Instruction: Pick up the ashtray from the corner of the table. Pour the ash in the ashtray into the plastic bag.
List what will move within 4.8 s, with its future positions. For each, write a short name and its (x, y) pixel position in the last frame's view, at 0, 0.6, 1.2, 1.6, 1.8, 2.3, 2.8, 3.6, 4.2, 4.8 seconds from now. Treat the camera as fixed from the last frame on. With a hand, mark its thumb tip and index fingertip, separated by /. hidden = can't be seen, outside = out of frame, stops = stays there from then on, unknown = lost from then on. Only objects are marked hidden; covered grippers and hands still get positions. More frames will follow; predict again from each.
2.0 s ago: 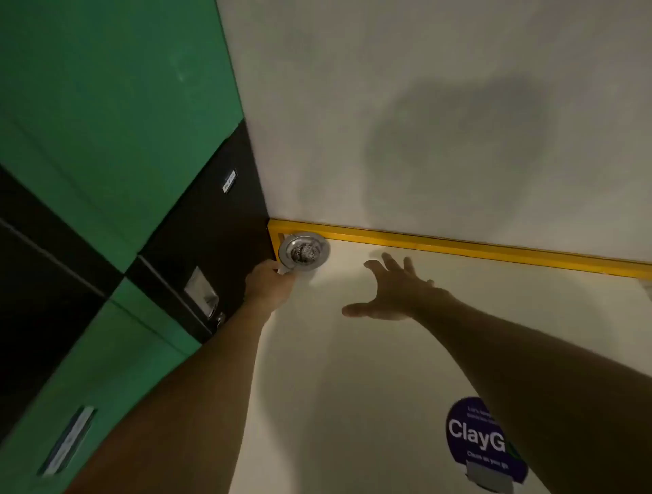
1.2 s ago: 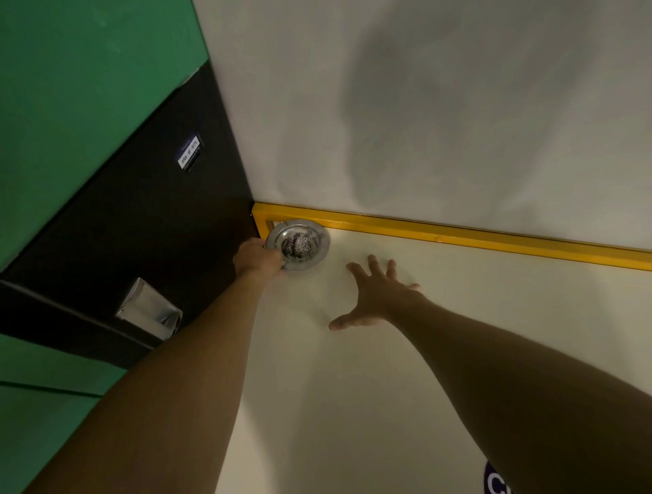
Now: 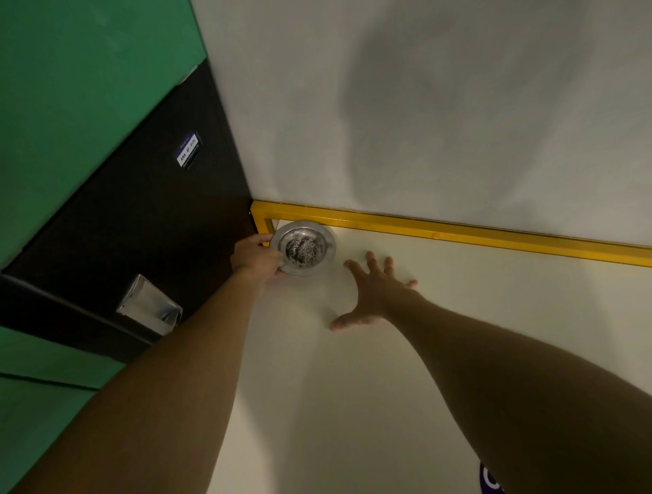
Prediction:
round metal ashtray: (303, 247) (319, 249) (392, 280) (534, 398) outside hidden hidden outside outside outside
left hand: (281, 262)/(277, 240) (288, 257)/(291, 235) (331, 285)/(344, 249) (402, 359)/(451, 326) (472, 435)/(544, 409) outside outside outside outside outside
right hand: (333, 329)/(346, 259) (365, 254)/(363, 263) (451, 288)/(439, 281) (579, 377)/(556, 365) outside outside outside outside outside outside

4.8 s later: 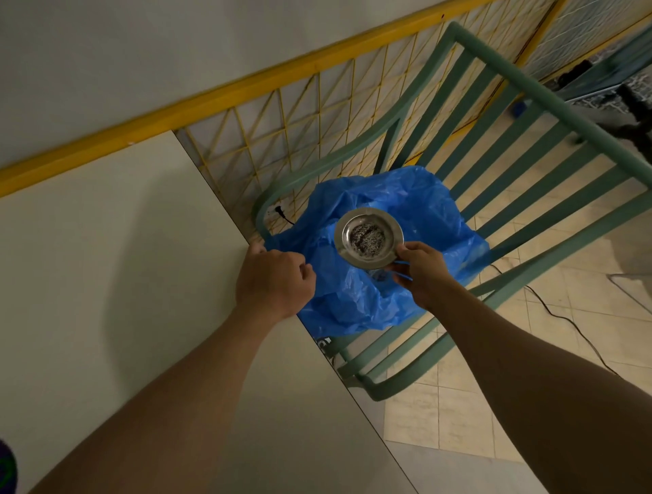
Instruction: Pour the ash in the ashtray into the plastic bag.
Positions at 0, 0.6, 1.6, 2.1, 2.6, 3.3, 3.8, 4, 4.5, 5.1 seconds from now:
round metal ashtray: (369, 238) (396, 230) (398, 217) (396, 217) (395, 217) (395, 213) (395, 211) (400, 197) (400, 216) (401, 215)
right hand: (399, 249)/(397, 252) (424, 242)/(420, 242) (423, 226)/(415, 231) (422, 221)/(417, 224) (425, 227)/(417, 229) (425, 220)/(419, 225) (424, 214)/(418, 218) (433, 202)/(427, 207) (426, 220)/(424, 220) (431, 216)/(426, 220)

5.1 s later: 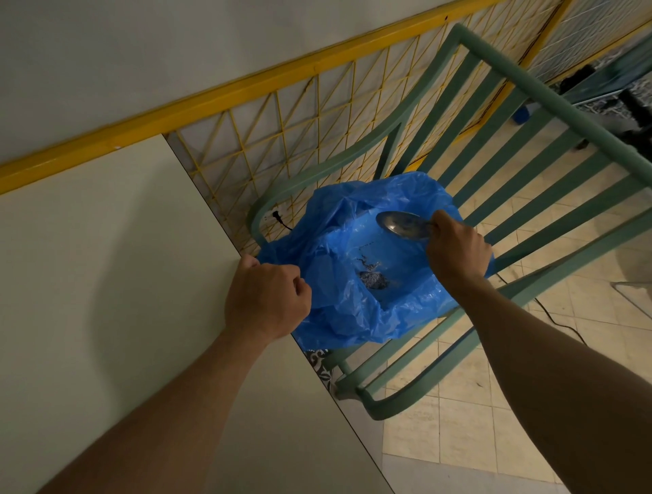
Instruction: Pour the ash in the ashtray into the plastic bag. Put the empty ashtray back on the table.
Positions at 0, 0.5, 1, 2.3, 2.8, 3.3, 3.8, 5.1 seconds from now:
round metal ashtray: (403, 225) (408, 229) (412, 236) (310, 319) (186, 471) outside outside outside
left hand: (301, 273)/(293, 289) (302, 273)/(293, 290) (301, 273)/(292, 288) (263, 322)/(266, 319) outside outside outside outside
right hand: (435, 227)/(430, 230) (436, 229)/(433, 235) (443, 242)/(433, 244) (355, 331)/(346, 334) (242, 475)/(232, 479) outside outside outside

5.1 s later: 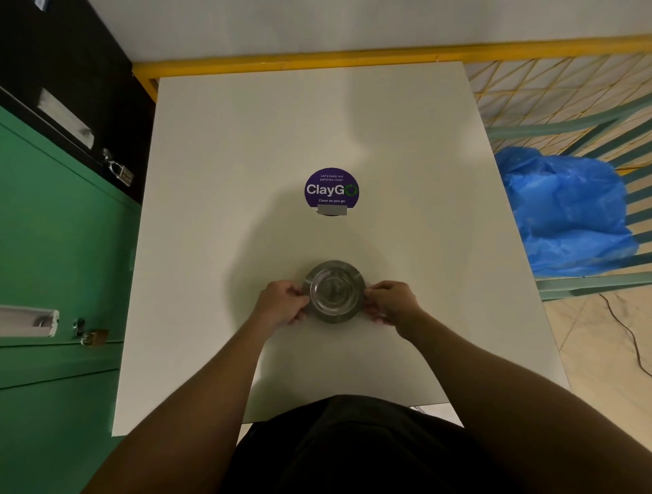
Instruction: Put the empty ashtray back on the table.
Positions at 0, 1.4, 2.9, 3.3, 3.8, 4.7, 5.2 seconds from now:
round metal ashtray: (334, 291) (336, 291) (336, 284) (336, 262) (334, 210) (332, 189) (332, 188)
left hand: (307, 300)/(304, 299) (296, 288)/(296, 290) (307, 288)/(305, 284) (306, 265)/(305, 261) (307, 215)/(306, 211) (304, 189)/(303, 189) (306, 190)/(305, 186)
right hand: (366, 293)/(365, 297) (376, 289)/(375, 295) (364, 287)/(366, 287) (362, 264)/(364, 264) (358, 213)/(360, 212) (361, 189)/(361, 189) (357, 189)/(358, 188)

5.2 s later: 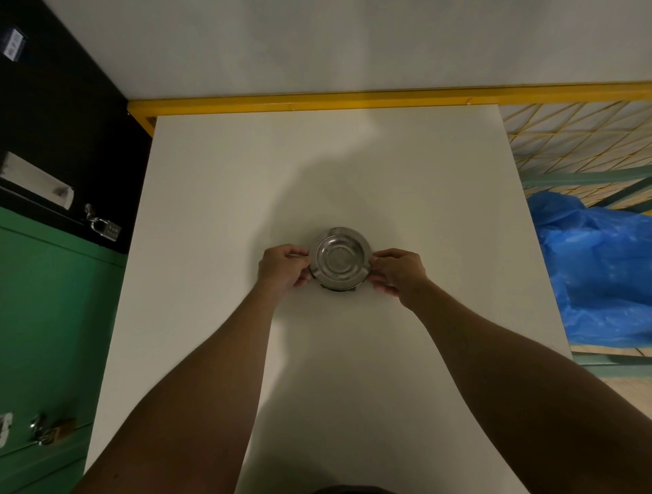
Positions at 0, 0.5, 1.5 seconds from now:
left hand: (309, 260)/(309, 255) (309, 260)/(309, 256) (304, 293)/(300, 257)
right hand: (369, 262)/(371, 260) (370, 262)/(371, 260) (366, 294)/(377, 252)

